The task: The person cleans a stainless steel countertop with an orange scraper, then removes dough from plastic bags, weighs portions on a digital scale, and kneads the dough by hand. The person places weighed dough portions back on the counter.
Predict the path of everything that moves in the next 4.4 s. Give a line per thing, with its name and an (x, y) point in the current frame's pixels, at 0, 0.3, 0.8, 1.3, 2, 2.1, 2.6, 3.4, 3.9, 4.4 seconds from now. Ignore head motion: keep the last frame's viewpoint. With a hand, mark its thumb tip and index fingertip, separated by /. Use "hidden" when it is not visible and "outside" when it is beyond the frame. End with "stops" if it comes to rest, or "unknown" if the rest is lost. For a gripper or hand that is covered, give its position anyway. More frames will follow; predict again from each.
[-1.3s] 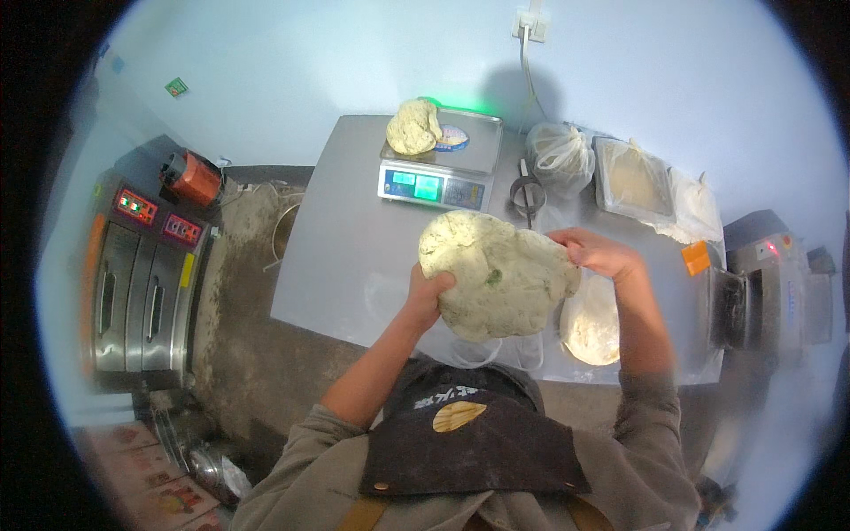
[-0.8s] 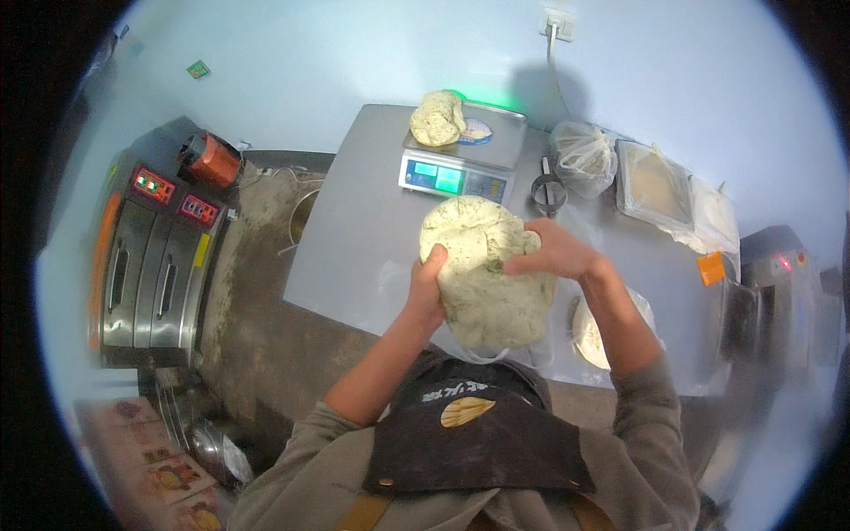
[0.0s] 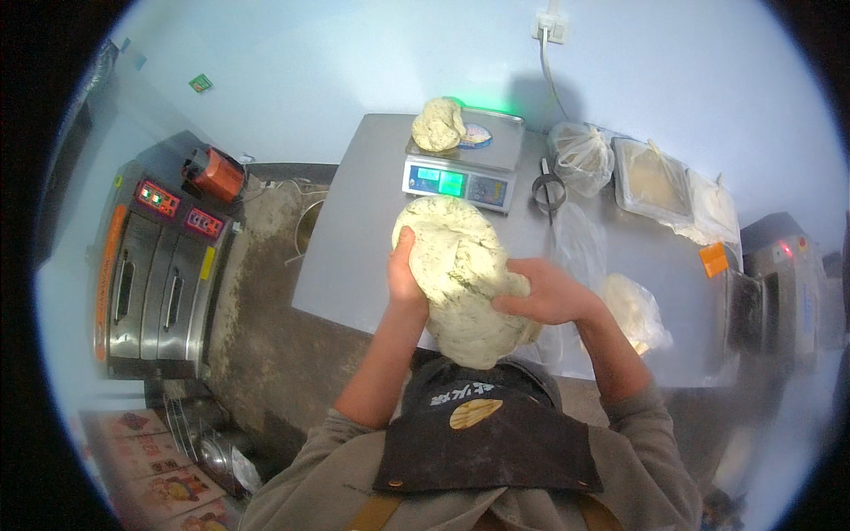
large herb-flecked dough lump: (460, 272) (415, 230) (400, 219) (331, 209) (356, 295) (355, 295) (411, 260) (521, 314) (591, 335) (509, 322)
smaller herb-flecked dough piece: hidden (479, 314) (475, 316) (513, 277) (492, 146) stops
clear plastic bag with handles: (447, 297) (447, 297) (447, 297) (447, 297) (447, 297) (447, 297) (447, 297) (447, 297) (457, 296) (459, 277)
left hand: (401, 229)/(435, 217) (375, 224)/(402, 205) (360, 223)/(387, 196) (303, 212)/(318, 187) (331, 294)/(345, 277) (326, 295)/(343, 278) (374, 261)/(393, 246) (503, 297)/(534, 303) (491, 336)/(493, 304) (467, 301)/(487, 278)
right hand: (498, 305)/(488, 280) (504, 307)/(491, 262) (492, 316)/(470, 289) (514, 261)/(506, 252) (505, 118)/(505, 126) (511, 126)/(525, 126) (477, 294)/(475, 246) (534, 293)/(517, 255) (603, 327)/(585, 313) (513, 297)/(488, 297)

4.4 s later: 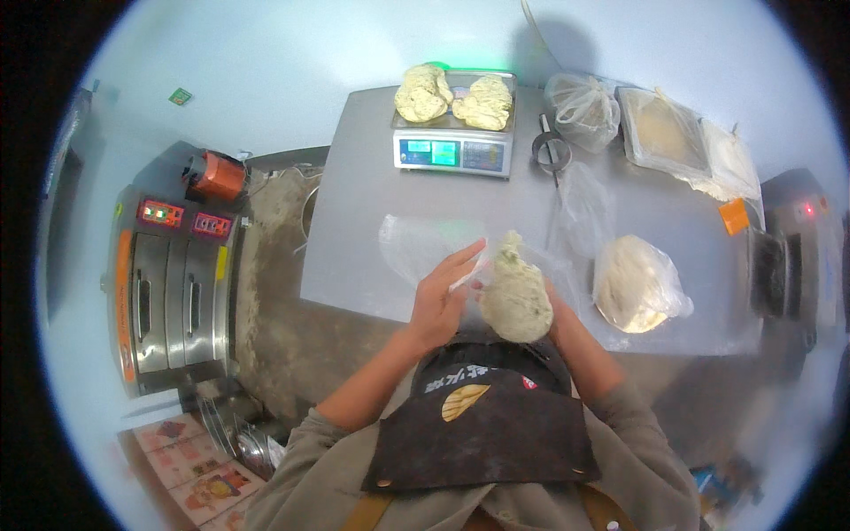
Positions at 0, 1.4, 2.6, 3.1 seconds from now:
large herb-flecked dough lump: (515, 296) (447, 242) hidden (534, 398)
clear plastic bag with handles: (449, 259) (466, 256) (487, 309) (545, 412)
left hand: (462, 283)/(481, 257) (362, 255)/(381, 240) (427, 371)/(464, 306) outside/(583, 506)
right hand: (519, 269)/(492, 271) (569, 283)/(586, 236) (489, 332)/(527, 274) (511, 366)/(506, 356)

